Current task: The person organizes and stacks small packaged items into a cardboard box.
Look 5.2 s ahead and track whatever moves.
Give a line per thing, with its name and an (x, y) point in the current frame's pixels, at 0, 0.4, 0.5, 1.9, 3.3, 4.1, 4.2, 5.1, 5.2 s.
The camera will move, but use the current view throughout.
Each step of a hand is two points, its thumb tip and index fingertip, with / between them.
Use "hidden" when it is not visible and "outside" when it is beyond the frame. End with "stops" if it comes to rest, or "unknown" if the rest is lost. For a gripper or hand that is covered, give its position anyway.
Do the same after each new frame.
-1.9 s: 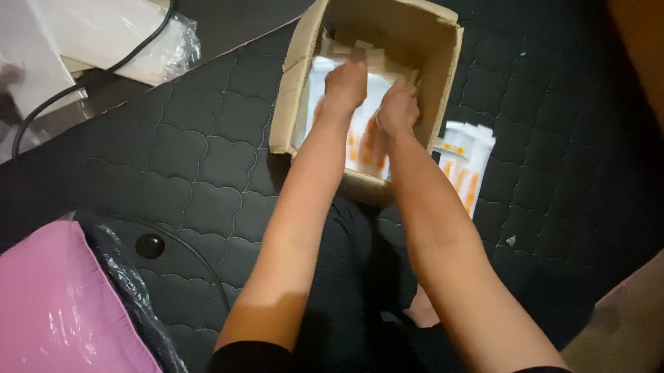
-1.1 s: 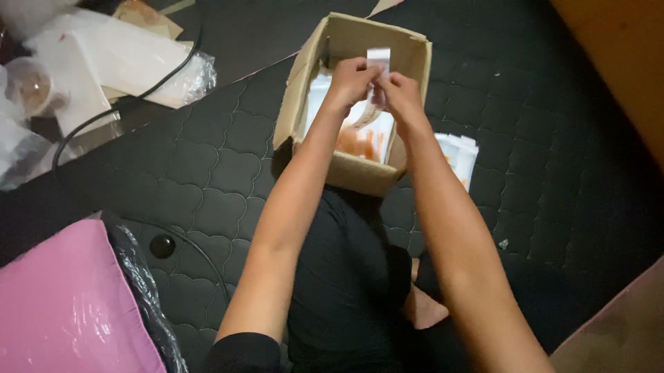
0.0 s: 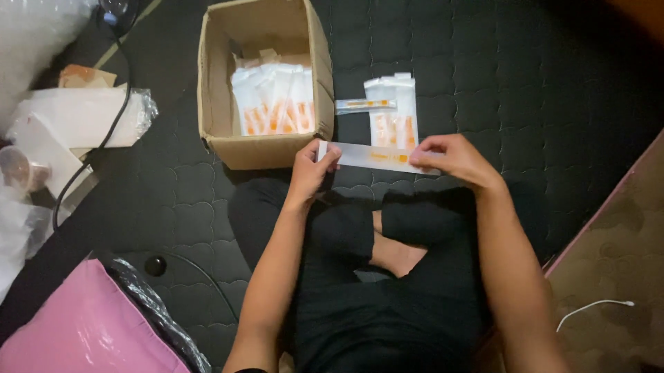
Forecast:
translucent plastic sleeve with orange print: (378, 157) (383, 153) (382, 150) (404, 151) (384, 167) (383, 169) (385, 169) (391, 160) (396, 156)
left hand: (341, 153)/(337, 155) (347, 153)/(346, 156) (345, 151)/(344, 154) (374, 157)/(374, 141) (382, 118)/(380, 118) (382, 122)/(380, 121) (379, 120)/(379, 120) (351, 157)/(353, 156) (346, 154)/(348, 155)
right hand: (414, 164)/(413, 157) (434, 149)/(434, 144) (432, 149)/(432, 143) (397, 148)/(402, 138) (381, 206)/(382, 204) (378, 208)/(380, 205) (385, 208)/(386, 204) (378, 154)/(382, 156) (395, 153)/(399, 156)

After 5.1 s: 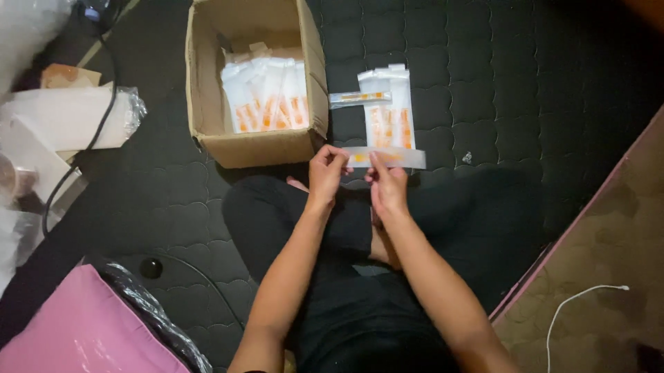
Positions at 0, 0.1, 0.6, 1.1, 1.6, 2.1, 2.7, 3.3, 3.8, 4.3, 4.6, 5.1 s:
translucent plastic sleeve with orange print: (385, 157) (390, 153) (394, 148) (393, 149) (394, 149) (395, 148) (411, 152) (375, 151) (373, 150) (374, 150) (373, 151) (371, 156)
left hand: (345, 156)/(347, 154) (340, 153)/(342, 153) (339, 151)/(341, 150) (338, 151)/(341, 150) (339, 151)/(341, 150) (340, 150)/(342, 149) (373, 189)/(370, 175) (370, 111)/(368, 113) (367, 115)/(367, 117) (367, 115)/(366, 117) (367, 116)/(366, 119) (364, 120)/(365, 123)
right hand: (372, 152)/(376, 154) (389, 150)/(393, 153) (433, 144)/(435, 146) (431, 145)/(433, 146) (431, 145)/(433, 146) (432, 145)/(434, 146) (418, 134)/(420, 133) (375, 174)/(376, 174) (377, 201)/(376, 194) (378, 201)/(377, 198) (375, 204)/(374, 199) (372, 213)/(374, 210)

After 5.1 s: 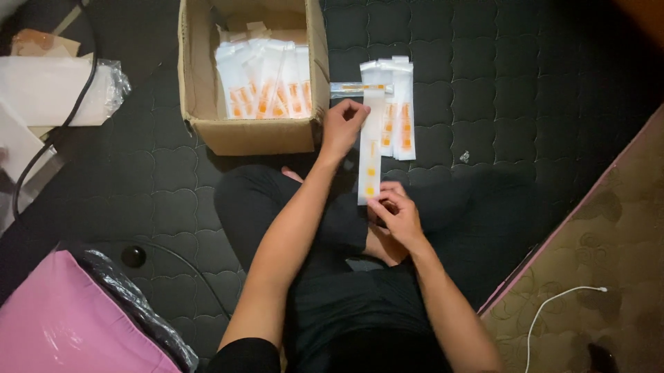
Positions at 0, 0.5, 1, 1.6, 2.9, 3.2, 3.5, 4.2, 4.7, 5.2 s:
translucent plastic sleeve with orange print: (370, 147) (399, 137) (381, 138) (376, 159) (375, 160) (382, 164) (409, 164) (382, 147) (394, 142) (392, 142)
left hand: (366, 109)/(366, 112) (374, 135)/(374, 134) (383, 115)/(381, 116) (379, 110)/(376, 111) (375, 110)/(372, 112) (373, 113)/(371, 115) (353, 150)/(352, 146) (349, 147)/(348, 147) (341, 141)/(340, 142) (339, 143)/(339, 143)
right hand: (369, 206)/(371, 203) (417, 122)/(398, 123) (379, 136)/(394, 125) (374, 201)/(373, 195) (372, 200)/(371, 195) (388, 199)/(388, 196) (448, 177)/(452, 178) (369, 141)/(374, 145) (429, 139)/(432, 141) (428, 138)/(432, 142)

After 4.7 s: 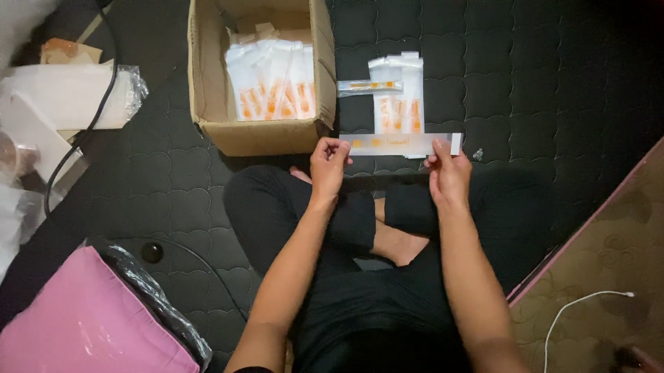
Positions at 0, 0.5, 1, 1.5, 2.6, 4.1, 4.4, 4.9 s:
translucent plastic sleeve with orange print: (400, 145) (399, 145) (398, 145) (410, 145) (377, 151) (375, 153) (376, 155) (404, 153)
left hand: (347, 145)/(346, 146) (345, 147)/(345, 146) (344, 147)/(344, 147) (352, 157)/(352, 155) (374, 105)/(372, 113) (374, 108)/(373, 112) (374, 109)/(372, 115) (353, 146)/(353, 143)
right hand: (436, 141)/(440, 143) (435, 140)/(440, 144) (434, 141)/(437, 142) (445, 135)/(449, 138) (379, 182)/(380, 177) (378, 204)/(378, 199) (379, 206)/(380, 201) (455, 162)/(452, 161)

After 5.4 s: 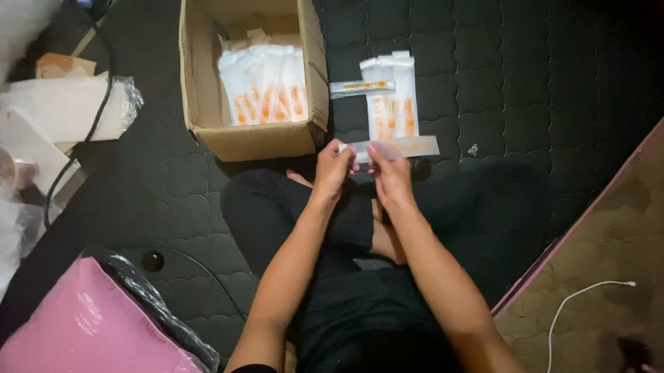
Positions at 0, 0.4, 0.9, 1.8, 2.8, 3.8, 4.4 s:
translucent plastic sleeve with orange print: (390, 148) (392, 141) (389, 139) (389, 139) (384, 148) (375, 162) (375, 163)
left hand: (353, 153)/(353, 153) (345, 146)/(343, 148) (342, 143)/(342, 144) (342, 143)/(343, 145) (384, 121)/(384, 127) (372, 110)/(369, 115) (373, 108)/(369, 111)
right hand: (369, 146)/(373, 147) (425, 135)/(429, 137) (444, 133)/(445, 135) (443, 133)/(445, 136) (382, 141)/(389, 134) (379, 211)/(379, 205) (379, 211)/(379, 204)

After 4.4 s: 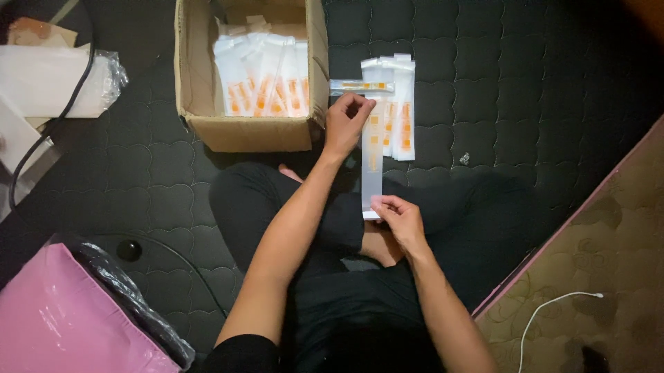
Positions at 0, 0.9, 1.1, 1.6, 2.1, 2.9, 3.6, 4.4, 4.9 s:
translucent plastic sleeve with orange print: (372, 160) (393, 163) (395, 144) (378, 140) (377, 148) (378, 150) (378, 149) (397, 110) (377, 106)
narrow clear packet with orange label: (361, 87) (361, 87) (361, 87) (361, 87) (361, 87) (361, 87) (361, 87) (366, 78) (362, 55)
left hand: (375, 103)/(371, 107) (387, 158)/(377, 162) (369, 105)/(387, 112) (381, 110)/(377, 117) (378, 104)/(372, 110) (376, 107)/(373, 112) (383, 113)/(378, 119) (355, 77)/(356, 77) (355, 71)/(353, 60)
right hand: (373, 208)/(373, 201) (406, 142)/(397, 156) (395, 127)/(398, 119) (373, 143)/(382, 138) (374, 202)/(374, 202) (378, 204)/(378, 201) (380, 154)/(384, 148) (404, 109)/(404, 105) (380, 94)/(378, 91)

